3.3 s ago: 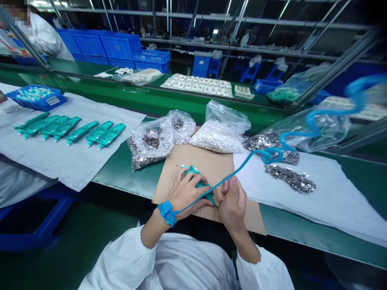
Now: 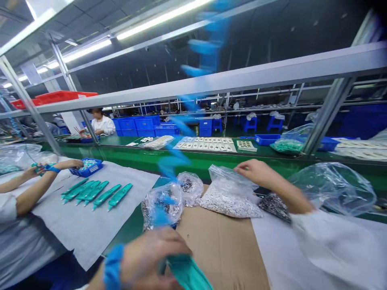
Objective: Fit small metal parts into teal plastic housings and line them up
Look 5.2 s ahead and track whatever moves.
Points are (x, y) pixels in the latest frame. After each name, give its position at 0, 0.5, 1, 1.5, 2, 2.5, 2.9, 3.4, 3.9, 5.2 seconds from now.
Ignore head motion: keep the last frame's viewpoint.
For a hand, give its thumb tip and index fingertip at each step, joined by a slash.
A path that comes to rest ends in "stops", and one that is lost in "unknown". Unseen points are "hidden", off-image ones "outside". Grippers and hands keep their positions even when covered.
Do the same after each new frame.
teal plastic housing: (187, 272) (216, 286) (213, 285) (211, 268) (210, 270) (207, 269) (208, 271) (208, 272) (210, 273) (207, 269)
thin wooden stick tool: hidden hidden hidden hidden hidden hidden hidden (233, 266) hidden (230, 277)
small white plastic part: hidden hidden hidden (231, 247) (227, 245) (213, 246) (212, 244) (213, 245) (213, 244) (213, 241)
left hand: (176, 281)/(192, 258) (208, 265)/(213, 238) (219, 267)/(212, 242) (217, 250)/(210, 252) (220, 254)/(215, 247) (213, 249)/(214, 252) (217, 258)/(212, 253) (217, 256)/(214, 253) (218, 260)/(212, 244) (214, 259)/(207, 252)
right hand: (235, 170)/(236, 174) (220, 179)/(222, 174) (237, 174)/(232, 171) (235, 250)/(230, 250) (229, 249)/(227, 252) (213, 243)/(213, 252) (213, 245)/(212, 251) (212, 247)/(215, 255) (214, 245)/(217, 255) (213, 241)/(217, 248)

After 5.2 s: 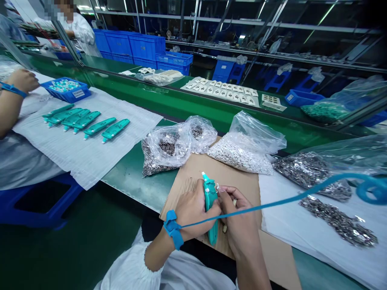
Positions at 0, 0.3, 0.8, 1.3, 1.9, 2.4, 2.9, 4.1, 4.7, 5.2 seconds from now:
teal plastic housing: (211, 209) (211, 209) (210, 208) (201, 204) (201, 206) (201, 205) (201, 208) (201, 209) stops
small white plastic part: (217, 186) (217, 186) (216, 187) (208, 179) (209, 186) (206, 183) (205, 184) (208, 185) hidden hidden
left hand: (216, 201)/(210, 194) (217, 200)/(211, 192) (215, 200)/(210, 191) (206, 193)/(201, 186) (207, 193)/(201, 189) (207, 194)/(203, 187) (210, 195)/(203, 191) (208, 198)/(205, 189) (201, 199)/(201, 193) (204, 199)/(205, 187)
right hand: (219, 187)/(218, 191) (218, 188)/(218, 193) (227, 193)/(223, 192) (212, 179)/(209, 176) (211, 186)/(210, 189) (208, 181)/(207, 183) (206, 183)/(206, 193) (207, 186)/(203, 188) (203, 188)/(200, 189) (207, 187)/(202, 188)

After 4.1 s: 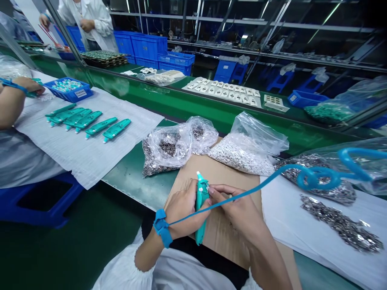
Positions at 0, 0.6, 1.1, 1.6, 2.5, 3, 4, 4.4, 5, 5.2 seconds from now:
teal plastic housing: (201, 210) (199, 210) (199, 212) (199, 201) (211, 201) (217, 203) stops
small metal contact plate: hidden hidden hidden hidden hidden (278, 221) (220, 231) stops
left hand: (208, 199)/(205, 191) (201, 200)/(201, 194) (204, 200)/(205, 188) (205, 188)/(202, 181) (208, 195)/(209, 183) (208, 199)/(218, 201) (211, 208)/(215, 204) stops
right hand: (207, 187)/(203, 189) (203, 190)/(200, 191) (207, 188)/(202, 189) (217, 182)/(212, 186) (324, 218)/(319, 212) (284, 223)/(281, 223) (225, 236)/(217, 233) (226, 239)/(216, 233) (228, 238)/(222, 239) (230, 237)/(222, 237)

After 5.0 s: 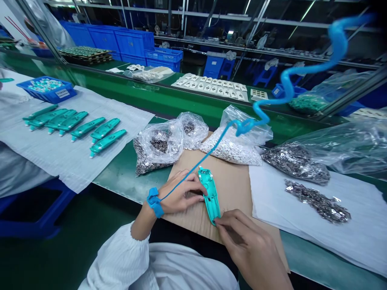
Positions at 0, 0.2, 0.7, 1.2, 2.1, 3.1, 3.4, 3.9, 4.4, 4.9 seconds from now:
right hand: (222, 226)/(216, 228) (223, 224)/(216, 226) (222, 223)/(217, 225) (225, 217)/(215, 214) (168, 142)/(166, 143) (210, 201)/(209, 205) (212, 200)/(205, 203) (210, 200)/(207, 208) (214, 196)/(207, 194) (182, 135)/(185, 131)

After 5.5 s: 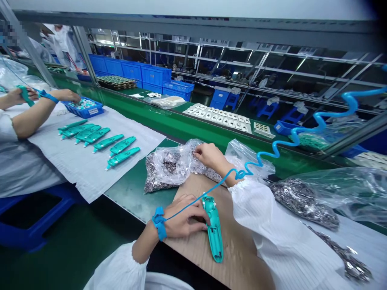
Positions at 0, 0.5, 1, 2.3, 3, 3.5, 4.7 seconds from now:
small metal piece: (194, 154) (221, 185) (219, 224) (213, 220) (219, 224) (215, 225) (213, 228)
left hand: (210, 232)/(211, 227) (209, 232)/(210, 227) (210, 230)/(211, 226) (212, 219)/(212, 220) (203, 224)/(209, 221) (207, 228)/(208, 224) (206, 230)/(210, 226)
right hand: (193, 157)/(197, 155) (221, 184)/(219, 186) (225, 230)/(216, 227) (217, 222)/(215, 227) (225, 226)/(221, 230) (221, 229)/(217, 232) (223, 230)/(215, 233)

